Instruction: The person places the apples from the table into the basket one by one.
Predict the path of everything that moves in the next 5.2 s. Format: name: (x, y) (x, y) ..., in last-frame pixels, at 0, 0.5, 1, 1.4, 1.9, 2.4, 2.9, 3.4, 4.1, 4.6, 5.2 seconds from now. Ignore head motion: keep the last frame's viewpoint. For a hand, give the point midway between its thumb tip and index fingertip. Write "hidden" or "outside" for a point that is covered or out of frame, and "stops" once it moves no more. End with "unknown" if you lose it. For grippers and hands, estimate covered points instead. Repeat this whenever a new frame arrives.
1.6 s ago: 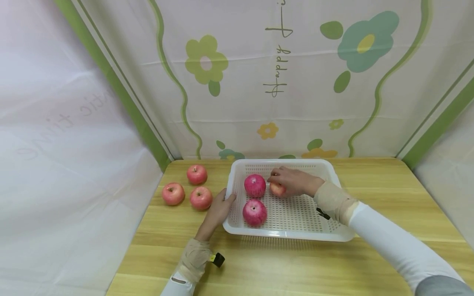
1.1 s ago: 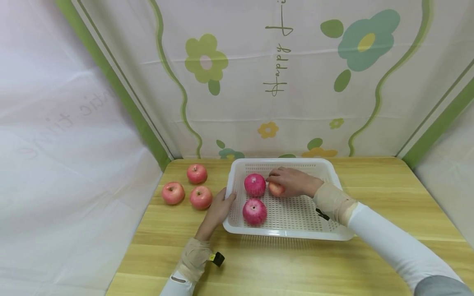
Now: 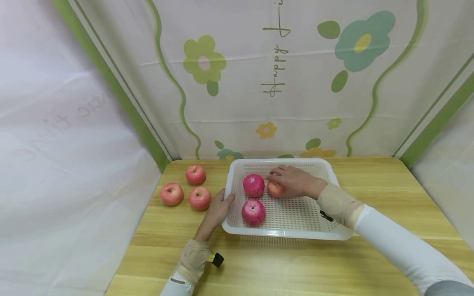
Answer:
right hand: (272, 189) (280, 188) (291, 185) (296, 185) (306, 183) (317, 182) (326, 178) (334, 178) (340, 180) (333, 186) (337, 188)

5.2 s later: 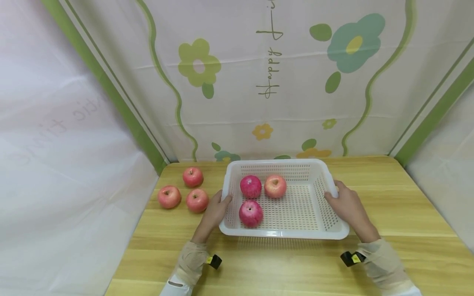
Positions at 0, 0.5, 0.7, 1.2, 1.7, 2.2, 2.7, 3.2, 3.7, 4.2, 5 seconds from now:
pink apple: (197, 201) (197, 201) (197, 201) (197, 201) (197, 201) (199, 201) (199, 201) (199, 201) (199, 200) (199, 196) (201, 188)
left hand: (230, 194) (230, 195) (230, 196) (215, 188) (202, 189) (200, 194) (202, 200) (202, 200) (202, 200) (202, 194) (205, 187)

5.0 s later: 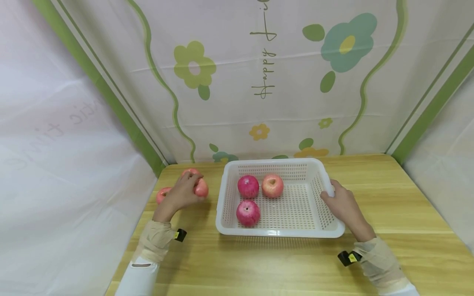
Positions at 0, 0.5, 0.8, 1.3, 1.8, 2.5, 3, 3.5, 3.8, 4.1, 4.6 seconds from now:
pink apple: (199, 188) (205, 183) (209, 181) (220, 180) (232, 180) (248, 186) (256, 190) (263, 195) (266, 198) (269, 201) (272, 205)
left hand: (202, 188) (210, 184) (213, 182) (225, 180) (237, 182) (253, 187) (262, 192) (270, 198) (272, 201) (274, 204) (277, 209)

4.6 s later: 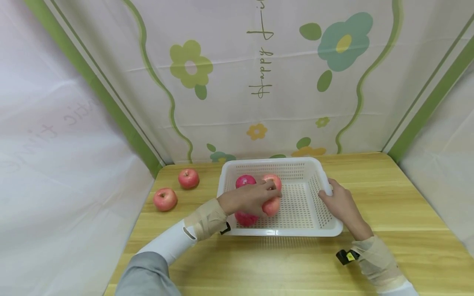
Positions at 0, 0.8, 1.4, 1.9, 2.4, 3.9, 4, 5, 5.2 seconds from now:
pink apple: (270, 205) (274, 208) (275, 211) (275, 213) (275, 213) (272, 211) stops
left hand: (276, 208) (279, 212) (278, 214) (279, 216) (281, 216) (242, 178) (237, 176) (198, 166) (195, 167)

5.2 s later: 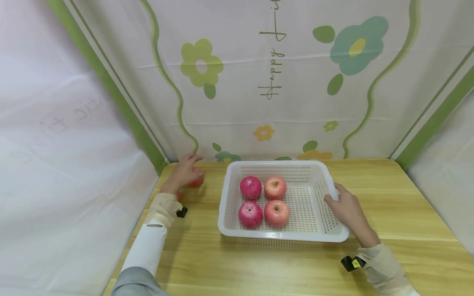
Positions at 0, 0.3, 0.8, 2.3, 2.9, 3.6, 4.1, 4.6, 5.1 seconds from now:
reddish pink apple: (195, 178) (195, 178) (195, 177) (194, 176) (194, 176) (194, 173) (195, 171) stops

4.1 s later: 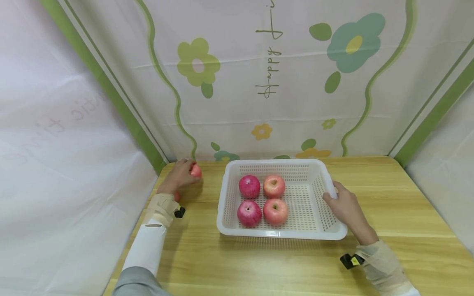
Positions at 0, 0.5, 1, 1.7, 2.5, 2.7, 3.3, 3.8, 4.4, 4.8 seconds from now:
reddish pink apple: (193, 171) (192, 169) (192, 169) (197, 167) (204, 166) (206, 165) (209, 166) (213, 166) (220, 166) (227, 165)
left hand: (196, 171) (195, 170) (195, 169) (201, 167) (208, 166) (209, 166) (213, 166) (218, 167) (225, 166) (231, 166)

